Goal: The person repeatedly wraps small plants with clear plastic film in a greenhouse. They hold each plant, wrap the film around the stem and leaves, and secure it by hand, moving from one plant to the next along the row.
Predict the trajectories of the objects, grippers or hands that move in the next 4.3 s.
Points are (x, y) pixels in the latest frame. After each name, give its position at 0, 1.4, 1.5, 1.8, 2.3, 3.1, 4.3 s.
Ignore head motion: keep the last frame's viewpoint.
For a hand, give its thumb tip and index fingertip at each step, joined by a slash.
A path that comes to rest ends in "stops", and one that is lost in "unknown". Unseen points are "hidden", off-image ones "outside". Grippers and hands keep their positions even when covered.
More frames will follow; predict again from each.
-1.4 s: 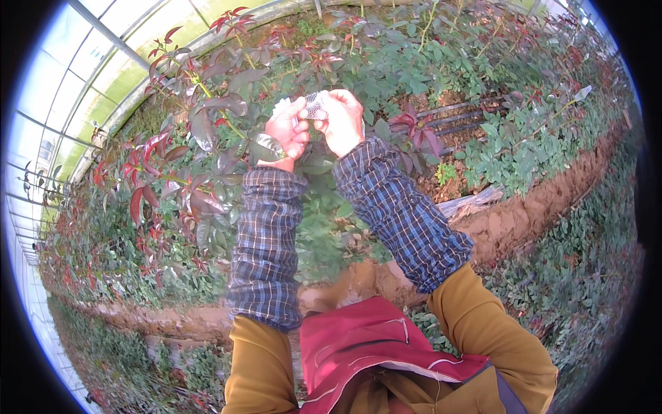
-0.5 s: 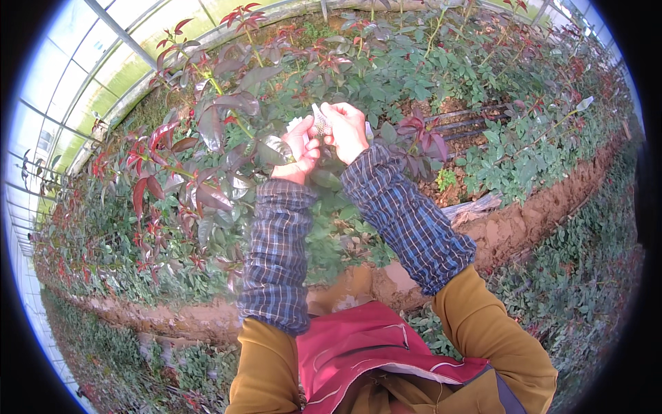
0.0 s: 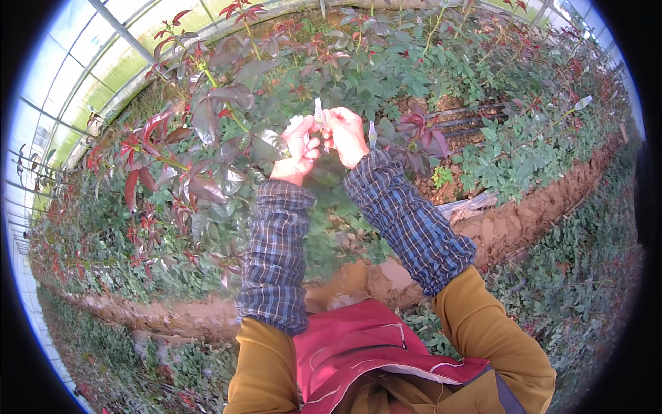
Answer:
bundle of white mesh sleeves: (296, 123) (300, 128) (300, 129) (301, 131) (307, 133) (305, 167) hidden
left hand: (310, 116)/(313, 124) (317, 126)/(318, 125) (317, 127)/(319, 125) (320, 129)/(322, 126) (324, 129)/(323, 127) (310, 163)/(317, 161) (285, 232)/(283, 214)
right hand: (326, 111)/(324, 118) (321, 128)/(321, 126) (321, 128)/(321, 126) (325, 132)/(326, 125) (328, 131)/(327, 127) (324, 156)/(323, 144) (288, 214)/(301, 222)

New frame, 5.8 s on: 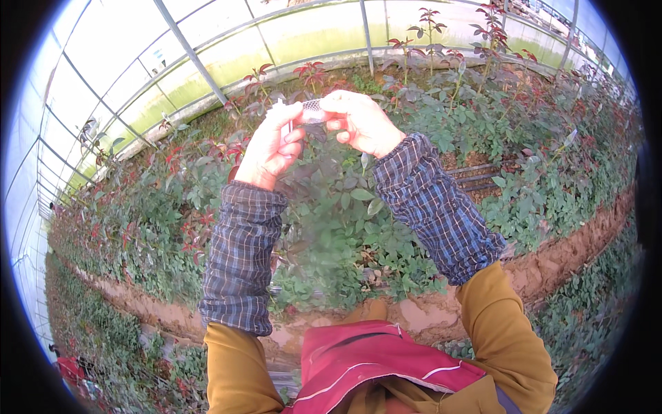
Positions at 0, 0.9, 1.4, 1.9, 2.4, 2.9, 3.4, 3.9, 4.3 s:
bundle of white mesh sleeves: (280, 112) (267, 111) (272, 112) (280, 113) hidden hidden hidden (308, 112) (309, 156)
white mesh bud sleeve: (312, 111) (293, 104) (295, 104) (302, 105) (313, 107) (322, 108) (322, 107) (324, 108) (317, 108)
left hand: (292, 104)/(292, 113) (277, 96)/(277, 105) (286, 103)/(287, 108) (294, 109)/(293, 112) (321, 122)/(316, 121) (329, 122)/(321, 123) stops
right hand: (323, 104)/(323, 106) (299, 93)/(299, 97) (303, 98)/(300, 104) (310, 108)/(306, 106) (317, 92)/(316, 93) (325, 92)/(324, 91) (331, 91)/(327, 88) (332, 91)/(328, 88) (325, 109)/(325, 108)

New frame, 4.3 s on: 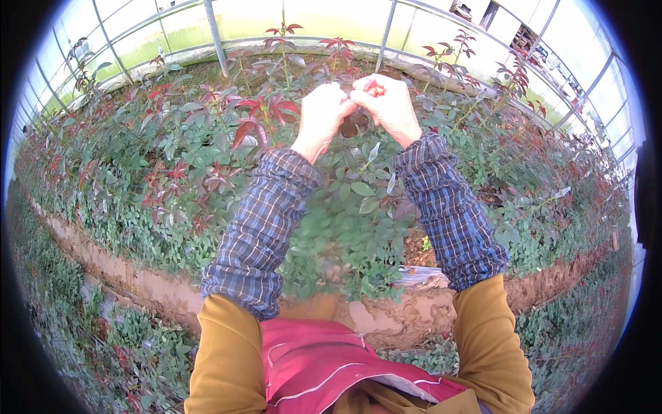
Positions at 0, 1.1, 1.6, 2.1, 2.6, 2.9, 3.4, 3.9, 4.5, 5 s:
bundle of white mesh sleeves: (325, 132) (294, 283) (191, 273) (133, 261) (128, 262) (125, 263) (119, 265) (87, 235) (55, 188) (37, 148)
white mesh bud sleeve: (356, 85) (330, 77) stops
white mesh bud sleeve: hidden hidden hidden hidden (142, 263) (163, 274) (131, 267) (90, 242) (60, 208) (40, 151)
left hand: (357, 102)/(345, 106) (299, 282)/(301, 279) (225, 282)/(229, 283) (138, 259)/(139, 258) (142, 249)/(149, 248) (158, 263)/(160, 255) (125, 259)/(126, 262) (90, 234)/(88, 236) (58, 209)/(61, 204) (38, 147)/(40, 148)
right hand: (357, 89)/(356, 88) (311, 290)/(308, 291) (228, 268)/(229, 272) (130, 255)/(131, 254) (138, 247)/(145, 257) (154, 251)/(166, 267) (122, 249)/(132, 260) (88, 226)/(91, 237) (59, 191)/(62, 201) (38, 147)/(40, 150)

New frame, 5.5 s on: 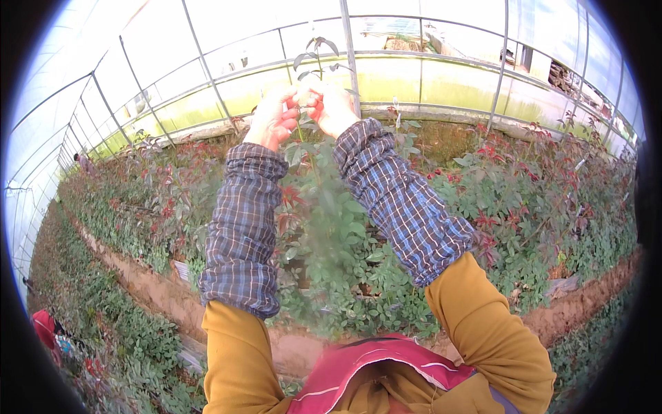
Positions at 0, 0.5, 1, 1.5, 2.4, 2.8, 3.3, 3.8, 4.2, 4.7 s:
bundle of white mesh sleeves: hidden hidden hidden (278, 110) (285, 115) (287, 117) (292, 116) (292, 118) hidden hidden
white mesh bud sleeve: (305, 99) (309, 102) (304, 109) (299, 116) (303, 110) (306, 111) (308, 109) (307, 109) (314, 114) (304, 117)
left hand: (292, 88)/(290, 92) (296, 92)/(293, 94) (295, 99)/(291, 102) (290, 107)/(288, 111) (297, 115)/(299, 117) (300, 116)/(302, 119) (304, 117)/(303, 120) (307, 120)/(303, 123) (295, 134)/(299, 130) (319, 206)/(321, 209)
right hand: (314, 82)/(311, 86) (317, 88)/(312, 92) (315, 97)/(305, 101) (304, 102)/(300, 108) (313, 117)/(310, 121) (317, 118)/(316, 122) (313, 119)/(312, 112) (309, 122)/(311, 118) (310, 131)/(315, 119) (326, 204)/(323, 200)

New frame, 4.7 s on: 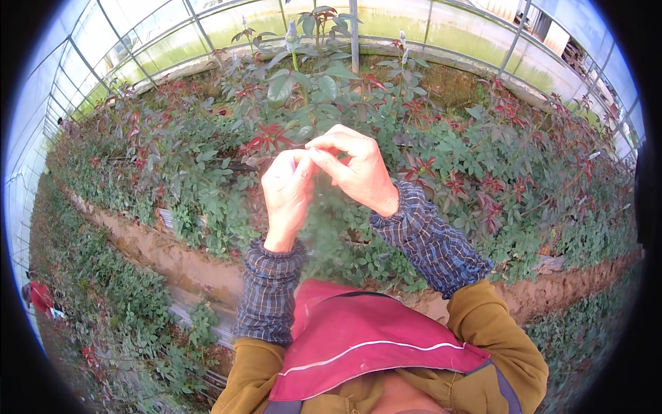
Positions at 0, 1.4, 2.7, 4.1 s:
bundle of white mesh sleeves: hidden (177, 191) (286, 85) (319, 85)
white mesh bud sleeve: hidden (172, 188) (274, 97) (320, 96)
left hand: (307, 155)/(310, 158) (182, 190)/(185, 195) (296, 88)/(296, 92) (330, 86)/(328, 91)
right hand: (317, 154)/(314, 148) (189, 181)/(197, 195) (305, 84)/(308, 87) (347, 90)/(344, 90)

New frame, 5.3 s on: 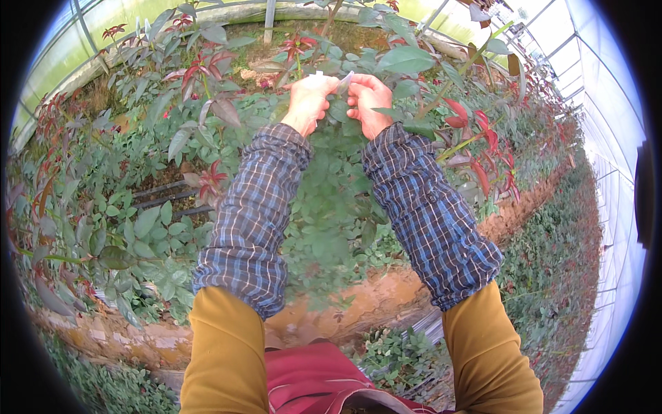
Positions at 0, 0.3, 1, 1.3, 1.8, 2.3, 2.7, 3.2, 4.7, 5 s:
bundle of white mesh sleeves: (318, 79) (324, 83) (321, 89) (324, 91) (290, 181) (252, 309) (204, 352) (93, 368) hidden hidden
white mesh bud sleeve: (345, 80) (348, 80) (347, 92) (354, 83) (359, 86) (363, 90) (363, 90) hidden hidden hidden
white mesh bud sleeve: hidden hidden hidden hidden hidden hidden hidden (95, 374) (117, 411) hidden
left hand: (337, 78)/(334, 85) (342, 85)/(340, 90) (341, 96)/(342, 91) (345, 96)/(344, 94) (269, 189)/(282, 189) (255, 304)/(268, 292) (209, 352)/(190, 323) (89, 366)/(92, 356) (99, 403)/(104, 403) unknown
right hand: (352, 88)/(350, 81) (344, 89)/(346, 79) (350, 76)/(345, 73) (340, 90)/(343, 86) (306, 113)/(318, 83) (262, 304)/(256, 299) (216, 345)/(212, 343) (92, 368)/(92, 365) (94, 391)/(106, 396) unknown

